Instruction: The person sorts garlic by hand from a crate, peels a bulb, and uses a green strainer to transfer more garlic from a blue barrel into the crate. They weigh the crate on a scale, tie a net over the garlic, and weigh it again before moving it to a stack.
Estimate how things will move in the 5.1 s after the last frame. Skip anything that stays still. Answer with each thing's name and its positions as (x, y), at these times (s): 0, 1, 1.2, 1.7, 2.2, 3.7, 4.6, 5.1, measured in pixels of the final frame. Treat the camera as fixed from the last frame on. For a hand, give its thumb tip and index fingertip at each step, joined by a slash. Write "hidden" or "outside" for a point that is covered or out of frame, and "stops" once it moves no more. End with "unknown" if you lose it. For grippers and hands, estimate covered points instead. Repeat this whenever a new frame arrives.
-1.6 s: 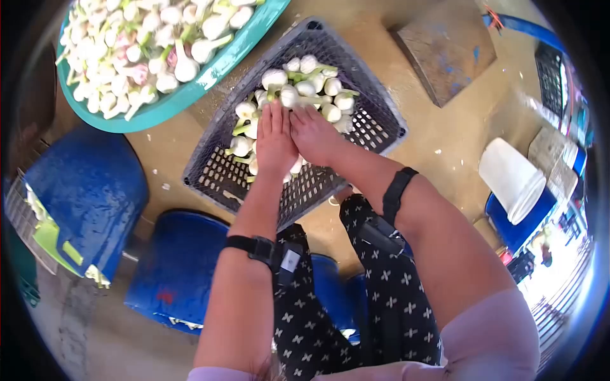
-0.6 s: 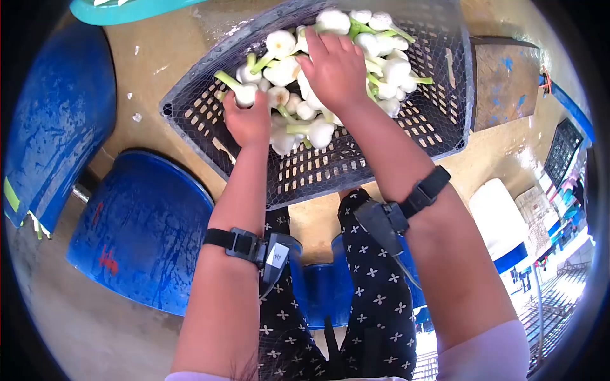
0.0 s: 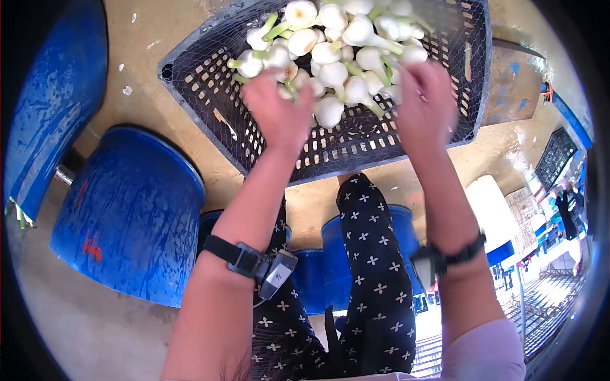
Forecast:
green plastic strainer: hidden hidden hidden hidden hidden hidden (319, 115) (330, 104)
left hand: (309, 86)/(279, 70) (332, 123)/(307, 106) (324, 109)/(298, 104) (326, 95)/(321, 73) (72, 249)/(51, 255) unknown
right hand: (399, 76)/(402, 71) (332, 90)/(337, 81) (343, 39)/(361, 30) outside/(410, 9) (425, 134)/(419, 133) unknown

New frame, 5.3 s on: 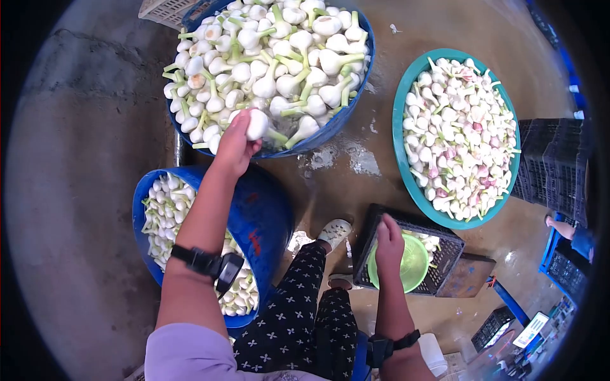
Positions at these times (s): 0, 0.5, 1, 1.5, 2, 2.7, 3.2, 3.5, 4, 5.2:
black plastic crate: (410, 250) (410, 250) (410, 250) (410, 250) (410, 250) (410, 250) (410, 250) (410, 250) (410, 250) (406, 338)
white garlic bulb: (255, 125) (329, 198) (367, 225) (365, 197) (351, 200) hidden hidden hidden hidden hidden
white garlic skin: hidden hidden hidden (360, 236) (377, 246) (358, 211) (391, 250) (398, 298) outside hidden
left hand: (247, 109)/(260, 112) (316, 164)/(336, 182) (374, 237)/(376, 212) (351, 186)/(359, 191) (343, 180)/(356, 186) (385, 209)/(374, 177) (421, 280)/(434, 269) (419, 326)/(437, 314) (416, 334)/(414, 324) (416, 320)/(414, 316)
right hand: (382, 225)/(383, 216) (336, 225)/(341, 220) (387, 225)/(382, 219) (396, 265)/(386, 257) (405, 230)/(403, 233) (399, 204)/(392, 200) (440, 266)/(434, 260) (431, 317)/(431, 311) outside (404, 357)/(399, 357)

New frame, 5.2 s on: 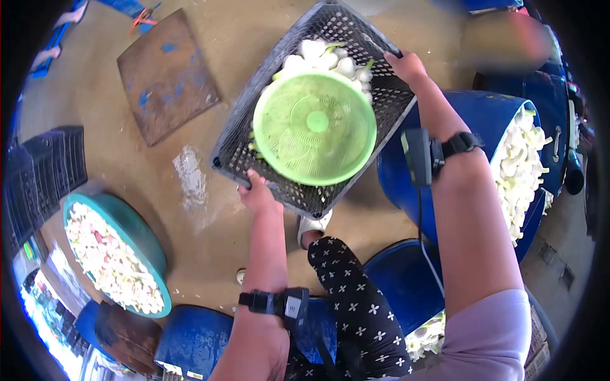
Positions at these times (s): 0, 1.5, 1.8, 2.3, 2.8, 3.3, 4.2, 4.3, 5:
black plastic crate: (319, 110) (356, 82) stops
green plastic strainer: (315, 127) (505, 263) (485, 242) (456, 236) (440, 221) (450, 228) (454, 219) (456, 220) (467, 238)
heap of garlic bulbs: hidden hidden hidden hidden (420, 184) (420, 188) (433, 198) (439, 205) (459, 217)
left hand: (247, 171)/(247, 174) (540, 161)/(528, 146) (528, 164)/(521, 126) (506, 173)/(506, 137) (515, 157)/(492, 145) (504, 150)/(485, 129) (514, 181)/(506, 169) (522, 194)/(514, 178) (532, 208)/(529, 193)
right hand: (382, 55)/(392, 59) (526, 273)/(523, 273) (510, 247)/(511, 255) (491, 254)/(489, 257) (479, 236)/(474, 232) (487, 245)/(488, 231) (493, 253)/(490, 233) (496, 262)/(493, 240) (505, 272)/(500, 253)

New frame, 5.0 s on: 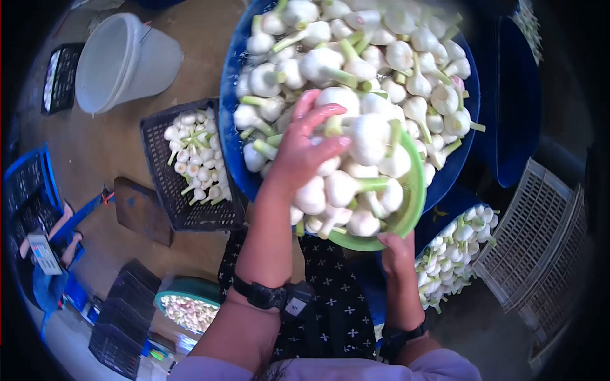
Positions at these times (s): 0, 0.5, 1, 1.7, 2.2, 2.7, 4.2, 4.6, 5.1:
green plastic strainer: (362, 186) (345, 238) (210, 221) (143, 170) (198, 122) (394, 215) (375, 217) (385, 220) (349, 172)
heap of garlic bulbs: (348, 164) (358, 173) (243, 188) (188, 148) (188, 155) stops
left hand: (342, 144)/(342, 113) (221, 273)/(203, 183) (162, 198)/(170, 187) (188, 216)/(182, 212) (199, 214)/(196, 210) (205, 136)/(202, 130) (198, 231)/(193, 221) (178, 191)/(172, 179) (285, 82)/(250, 80)
right hand: (383, 239)/(394, 197) (346, 325)/(376, 266) (219, 258)/(235, 227) (170, 191)/(145, 177) (238, 232)/(256, 200) (408, 279)/(440, 245) (403, 262)/(423, 232) (418, 236)/(438, 218) (339, 192)/(385, 181)

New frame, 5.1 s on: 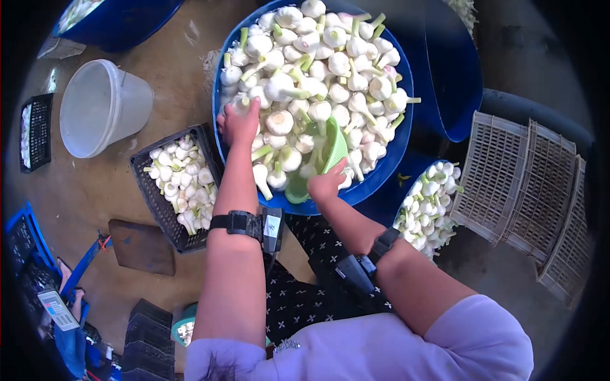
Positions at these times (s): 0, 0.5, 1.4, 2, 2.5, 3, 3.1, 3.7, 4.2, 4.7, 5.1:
green plastic strainer: (319, 160) (314, 161) (311, 163) (359, 152) (275, 194) (218, 197) (200, 194) (181, 159) (317, 155) (288, 161) (288, 161)
heap of garlic bulbs: hidden (274, 159) (279, 168) (342, 154) (275, 173) (257, 164) (244, 154) (189, 166) stops
left hand: (259, 103)/(229, 106) (237, 117)/(240, 122) (259, 141)/(263, 137) (322, 145)/(317, 116) (158, 236)/(167, 203) (180, 226)/(167, 219) (188, 231)/(170, 221) (185, 232)/(183, 228) (152, 194)/(150, 191) (159, 199)/(158, 199) (163, 202)/(164, 204)
right hand: (315, 177)/(348, 160) (331, 170)/(341, 143) (345, 165)/(338, 140) (395, 188)/(396, 163) (301, 249)/(306, 210) (218, 242)/(215, 213) (206, 239)/(191, 220) (189, 217)/(186, 200) (316, 193)/(354, 189) (209, 196)/(200, 181) (189, 189)/(177, 177)

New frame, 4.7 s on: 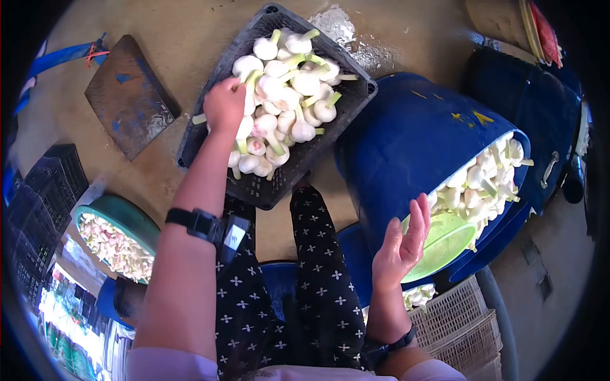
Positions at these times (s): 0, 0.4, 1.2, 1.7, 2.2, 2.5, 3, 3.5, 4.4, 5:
left hand: (242, 87)/(237, 85) (233, 93)/(229, 94) (201, 202)/(182, 197) (211, 131)/(203, 130) (203, 143)/(204, 144) (203, 130)/(204, 126) (239, 194)/(231, 187) (234, 185)/(229, 181) (259, 174)/(259, 170) (267, 193)/(257, 184)
right hand: (397, 222)/(414, 203) (370, 175)/(384, 149) (260, 161)/(254, 144) (261, 179)/(261, 177) (233, 116)/(231, 109) (228, 100)/(226, 98) (358, 36)/(359, 29) (277, 161)/(264, 151) (281, 174)/(290, 170) (274, 154)/(278, 151)

